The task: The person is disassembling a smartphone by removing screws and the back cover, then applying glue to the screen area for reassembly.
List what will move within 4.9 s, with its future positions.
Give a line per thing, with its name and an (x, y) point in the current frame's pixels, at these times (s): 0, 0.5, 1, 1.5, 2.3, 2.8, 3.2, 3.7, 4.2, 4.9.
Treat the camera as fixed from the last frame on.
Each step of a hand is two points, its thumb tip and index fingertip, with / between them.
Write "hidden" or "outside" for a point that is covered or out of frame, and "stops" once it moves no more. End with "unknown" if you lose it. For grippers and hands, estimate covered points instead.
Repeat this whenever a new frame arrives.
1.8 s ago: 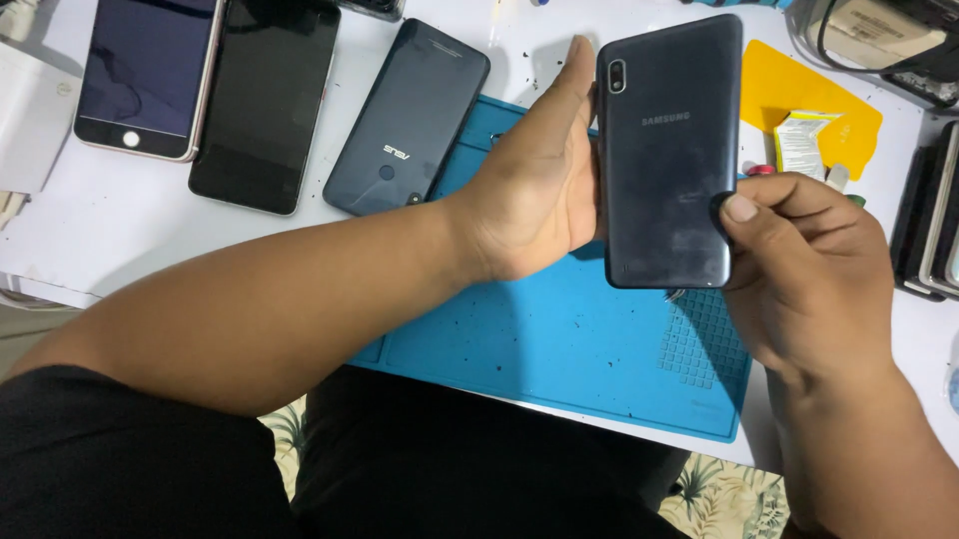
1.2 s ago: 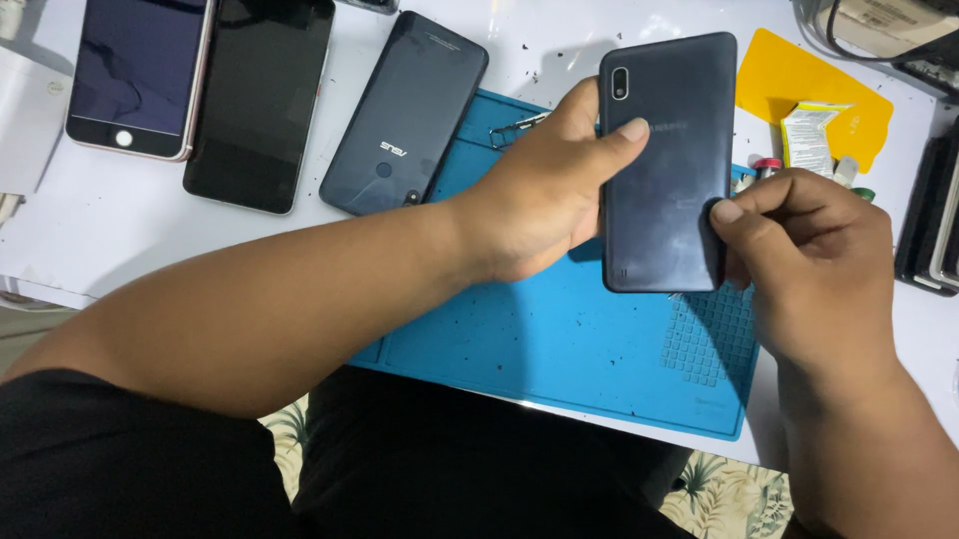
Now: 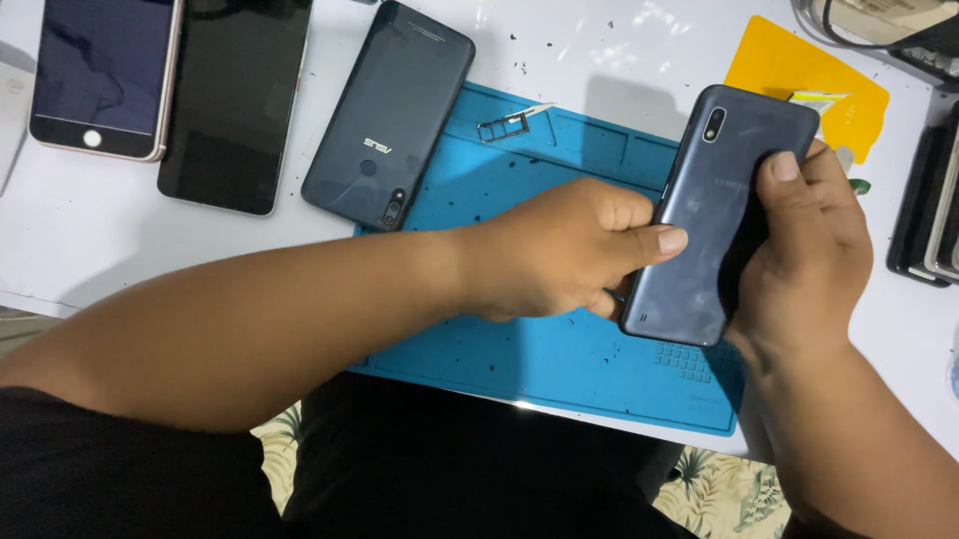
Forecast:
dark blue Samsung phone: (713, 216) (710, 227) (706, 262) (694, 293) (670, 265) (700, 195) (708, 220) (703, 221) (705, 213) (716, 175)
left hand: (683, 234)/(648, 273) (683, 256)/(670, 286) (698, 237)/(658, 285) (693, 211)/(624, 267) (679, 174)/(644, 211) (701, 199)/(721, 188) (687, 218)/(710, 206) (686, 226)/(671, 195) (678, 238)/(647, 182) (662, 182)/(625, 120)
right hand: (781, 162)/(760, 141) (775, 173)/(746, 151) (774, 197)/(742, 169) (748, 228)/(726, 226) (706, 239)/(734, 293) (720, 242)/(715, 230) (722, 252)/(722, 225) (724, 244)/(734, 211) (753, 253)/(781, 225) (813, 265)/(836, 204)

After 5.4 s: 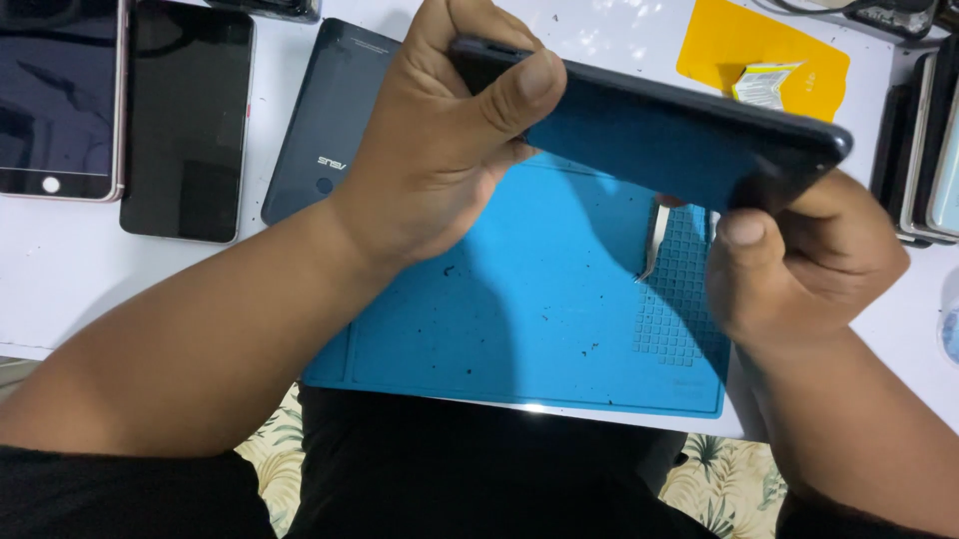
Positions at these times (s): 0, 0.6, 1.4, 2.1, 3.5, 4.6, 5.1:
dark blue Samsung phone: (652, 127) (656, 128) (671, 150) (632, 167) (570, 105) (594, 228) (551, 229)
left hand: (533, 93)/(518, 69) (546, 61)/(537, 87) (580, 140)/(589, 143) (613, 178)/(620, 160) (559, 93)/(570, 35) (476, 46)/(466, 80) (447, 124)/(406, 76)
right hand: (738, 218)/(740, 219) (757, 185)/(715, 247) (698, 159)/(676, 243) (609, 249)/(609, 310) (612, 233)/(664, 195) (653, 199)/(644, 218) (591, 226)/(598, 226)

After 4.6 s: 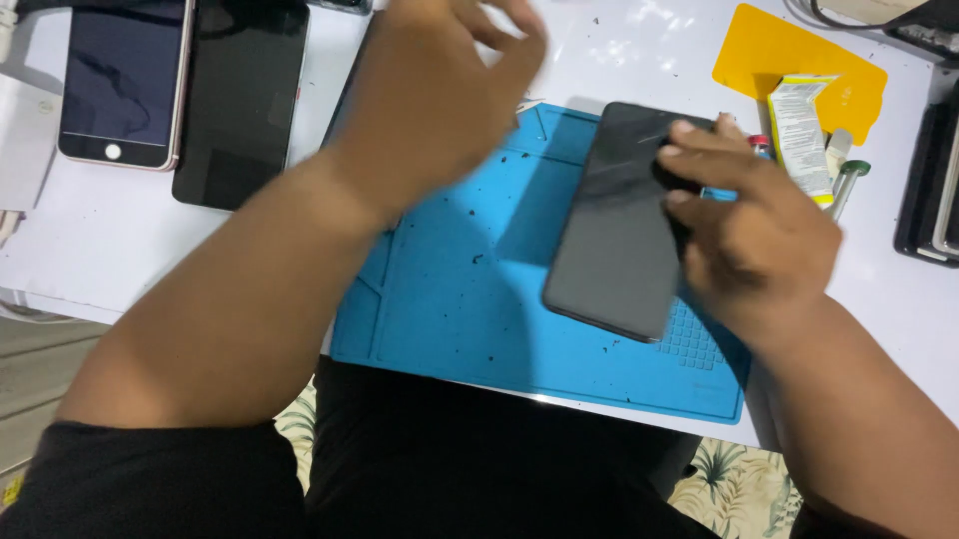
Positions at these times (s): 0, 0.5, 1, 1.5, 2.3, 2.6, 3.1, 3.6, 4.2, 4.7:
dark blue Samsung phone: (626, 220) (582, 220) (579, 218) (587, 218) (657, 200) (654, 199) (641, 180) (643, 175) (634, 191) (645, 112)
small black SIM tray: (497, 119) (497, 119) (536, 120) (569, 133) (619, 90) (606, 90) (602, 90) (612, 94) hidden hidden
left hand: (527, 35)/(512, 69) (486, 114)/(450, 66) (518, 127)/(489, 147) (557, 145)/(532, 159) (634, 114)/(611, 104) (622, 101)/(586, 117) (616, 101)/(564, 120) (618, 116)/(577, 153) (622, 119)/(609, 166) (540, 6)/(526, 66)
right hand: (688, 194)/(677, 211) (623, 220)/(629, 220) (650, 214)/(626, 194) (638, 220)/(663, 154) (686, 197)/(672, 145) (683, 199)/(676, 149) (666, 192)/(683, 130) (665, 185)/(681, 108) (653, 185)/(643, 121) (660, 177)/(676, 108)

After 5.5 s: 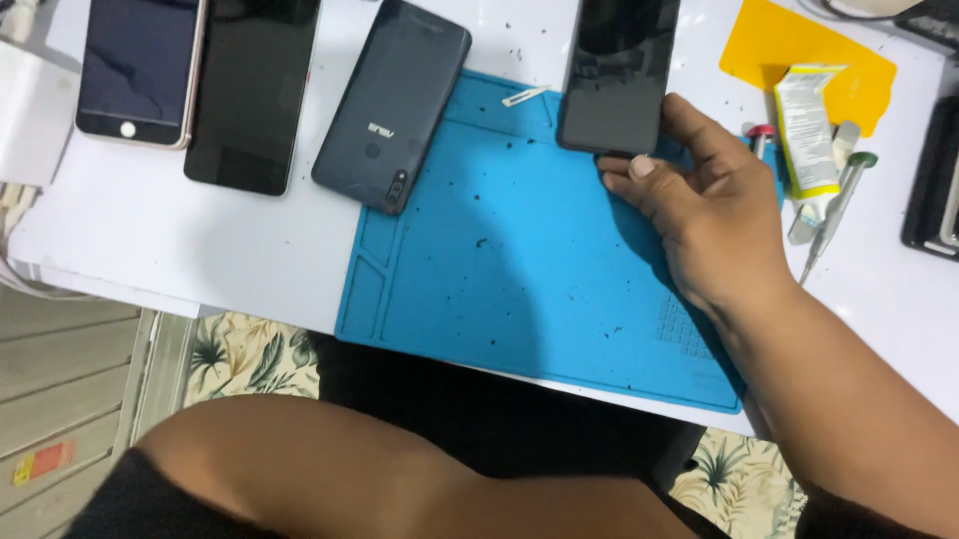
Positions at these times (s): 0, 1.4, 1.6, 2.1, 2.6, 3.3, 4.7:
dark blue Samsung phone: (619, 57) (613, 64) (606, 70) (602, 39) (329, 111) (258, 86) (258, 86)
dark blue ASUS phone: (391, 105) (397, 104) (388, 96) (442, 328) (458, 342) (488, 337) (603, 23)
left hand: (710, 471)/(654, 407) (437, 143)/(330, 44) (433, 145)/(353, 79) (506, 343)/(457, 220) (508, 368)/(466, 246) (513, 359)/(467, 228) (558, 109)/(605, 138)
right hand: (630, 165)/(656, 92) (635, 185)/(666, 114) (599, 166)/(654, 72) (583, 58)/(639, 21) (340, 113)/(348, 125) (414, 108)/(423, 59) (633, 179)/(635, 146)

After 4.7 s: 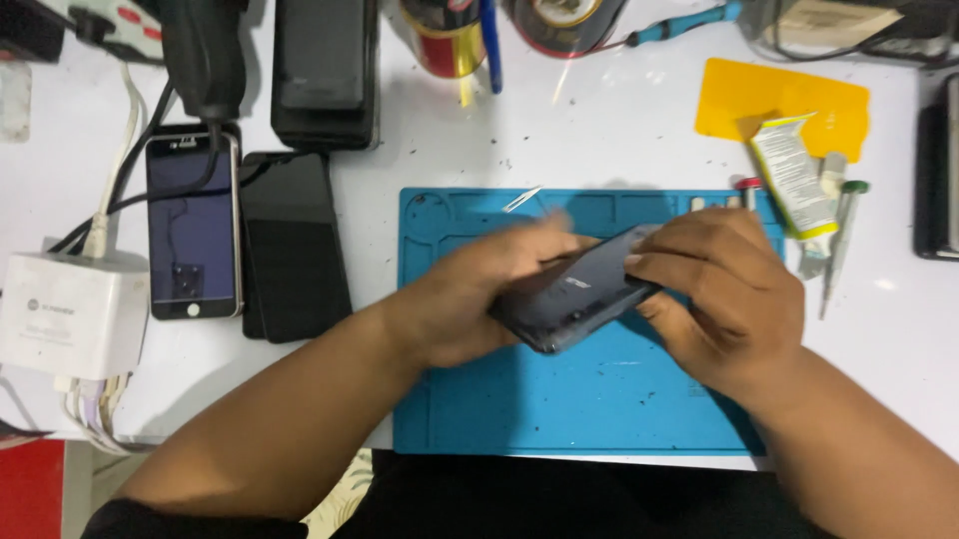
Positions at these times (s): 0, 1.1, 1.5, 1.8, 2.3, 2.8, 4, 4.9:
dark blue ASUS phone: (581, 290) (586, 278) (585, 301) (583, 302) (585, 305) (580, 318) (561, 210) (553, 257)
left hand: (557, 265)/(602, 270) (582, 257)/(578, 222) (606, 288)/(592, 222) (605, 292)/(593, 228) (611, 303)/(599, 231) (608, 315)/(603, 237) (510, 199)/(518, 158) (530, 215)/(555, 212)
right hand: (635, 301)/(631, 265) (640, 279)/(674, 195) (654, 258)/(660, 220) (656, 252)/(652, 218) (668, 254)/(663, 230) (674, 277)/(645, 243) (678, 242)/(665, 209) (587, 355)/(557, 293)

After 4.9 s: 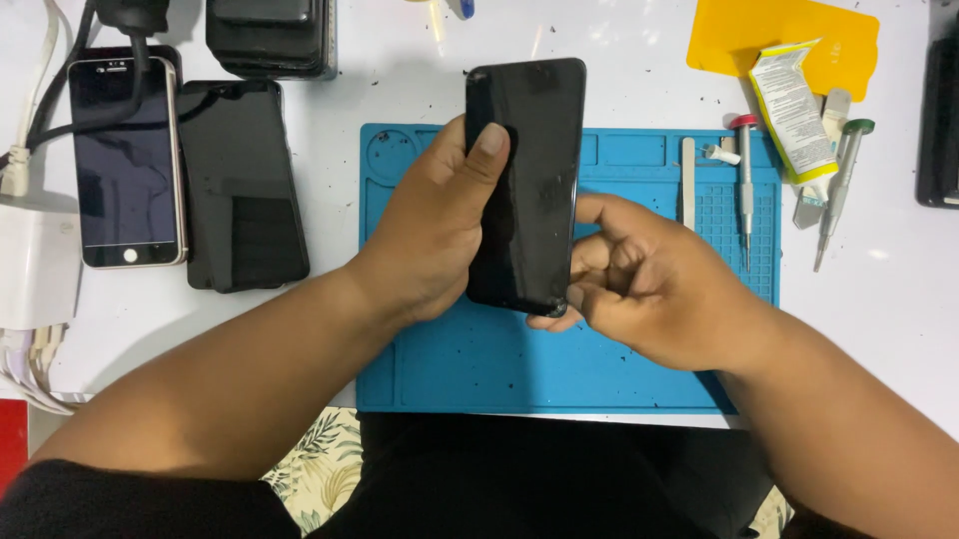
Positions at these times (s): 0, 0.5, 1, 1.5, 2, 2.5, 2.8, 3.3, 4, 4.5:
dark blue ASUS phone: (524, 187) (534, 207) (534, 216) (524, 200) (504, 159) (514, 158) (524, 169) (530, 176) (531, 175) (537, 211)
small white scrap: (722, 154) (722, 154) (722, 154) (722, 154) (722, 154) (722, 154) (737, 134) (737, 141) (736, 149) hidden
left hand: (495, 131)/(529, 140) (514, 149)/(546, 140) (521, 146)/(545, 179) (503, 133)/(543, 154) (483, 129)/(493, 89) (512, 155)/(492, 100) (523, 164)/(506, 110) (531, 177)/(517, 113) (535, 177)/(519, 116) (545, 216)/(521, 140)
right hand: (561, 297)/(530, 228) (578, 262)/(562, 277) (579, 275)/(545, 261) (566, 295)/(536, 254) (553, 255)/(578, 285) (723, 166)/(722, 122) (734, 140)/(736, 121) (720, 170)/(722, 152) (738, 165)/(745, 136) (803, 100)/(810, 89)

